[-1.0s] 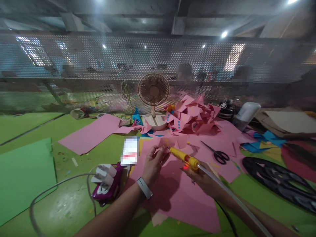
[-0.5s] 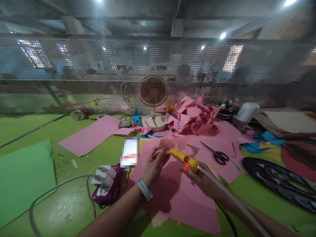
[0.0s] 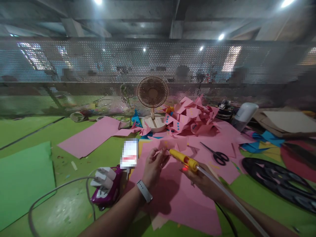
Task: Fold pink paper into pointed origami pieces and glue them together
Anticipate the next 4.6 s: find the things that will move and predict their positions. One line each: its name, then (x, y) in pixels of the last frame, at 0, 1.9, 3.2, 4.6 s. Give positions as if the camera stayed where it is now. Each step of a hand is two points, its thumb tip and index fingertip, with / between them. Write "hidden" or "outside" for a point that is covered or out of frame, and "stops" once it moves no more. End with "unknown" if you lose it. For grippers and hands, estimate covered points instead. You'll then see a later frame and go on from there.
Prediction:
yellow hot glue gun: (188, 162) (200, 163) (266, 179) (266, 179)
folded pink paper piece with yellow dots: (166, 146) (161, 147) (161, 142) (167, 148)
left hand: (165, 151)/(162, 151) (164, 151)/(162, 152) (161, 147)/(157, 147) (169, 156)/(160, 149)
right hand: (183, 170)/(187, 167) (192, 168)/(193, 168) (193, 166)/(190, 166) (173, 157)/(173, 159)

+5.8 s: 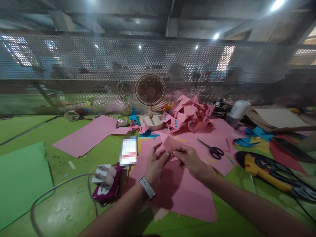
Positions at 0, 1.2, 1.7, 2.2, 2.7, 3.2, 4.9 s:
left hand: (170, 153)/(162, 143) (166, 153)/(162, 151) (170, 153)/(170, 155) (169, 152)/(171, 152) (172, 153)/(173, 152) (172, 153)/(173, 150) (171, 152)/(169, 152)
right hand: (173, 152)/(172, 152) (174, 147)/(173, 147) (174, 143)/(175, 144) (178, 150)/(177, 150) (177, 150)/(175, 150) (177, 150)/(175, 151) (184, 147)/(184, 155)

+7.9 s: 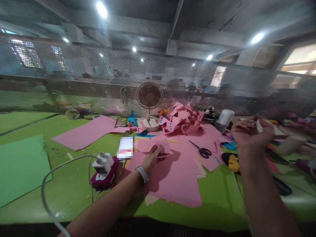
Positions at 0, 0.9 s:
right hand: (260, 122)/(260, 117) (247, 172)/(242, 164)

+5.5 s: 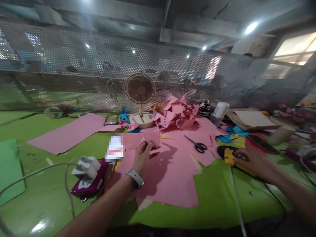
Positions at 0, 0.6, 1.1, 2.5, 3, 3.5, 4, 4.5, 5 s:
folded pink paper piece with yellow dots: (142, 141) (138, 139) (138, 140) (143, 143) (144, 143) (145, 143) (146, 143) stops
left hand: (154, 141)/(153, 144) (150, 140)/(149, 143) (150, 140)/(150, 143) (159, 146)/(157, 142) (159, 146)/(159, 143) (160, 147)/(160, 143) (159, 146)/(158, 147) (162, 147)/(160, 147) (162, 148)/(160, 146)
right hand: (232, 157)/(232, 155) (172, 149)/(172, 150) (173, 147)/(172, 150) (159, 139)/(158, 139) (160, 139)/(159, 140) (161, 139)/(159, 141) (166, 138)/(165, 140) (165, 140)/(161, 138) (165, 140)/(162, 139)

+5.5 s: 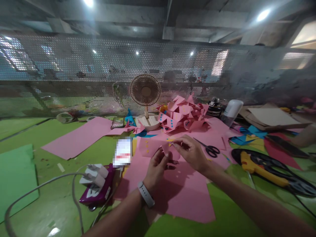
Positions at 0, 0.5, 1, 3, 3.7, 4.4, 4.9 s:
yellow hot glue gun: (252, 167) (252, 167) (252, 167) hidden (189, 159) (190, 159) (192, 157)
right hand: (176, 144)/(173, 142) (174, 142)/(171, 143) (223, 142)/(226, 151) unknown

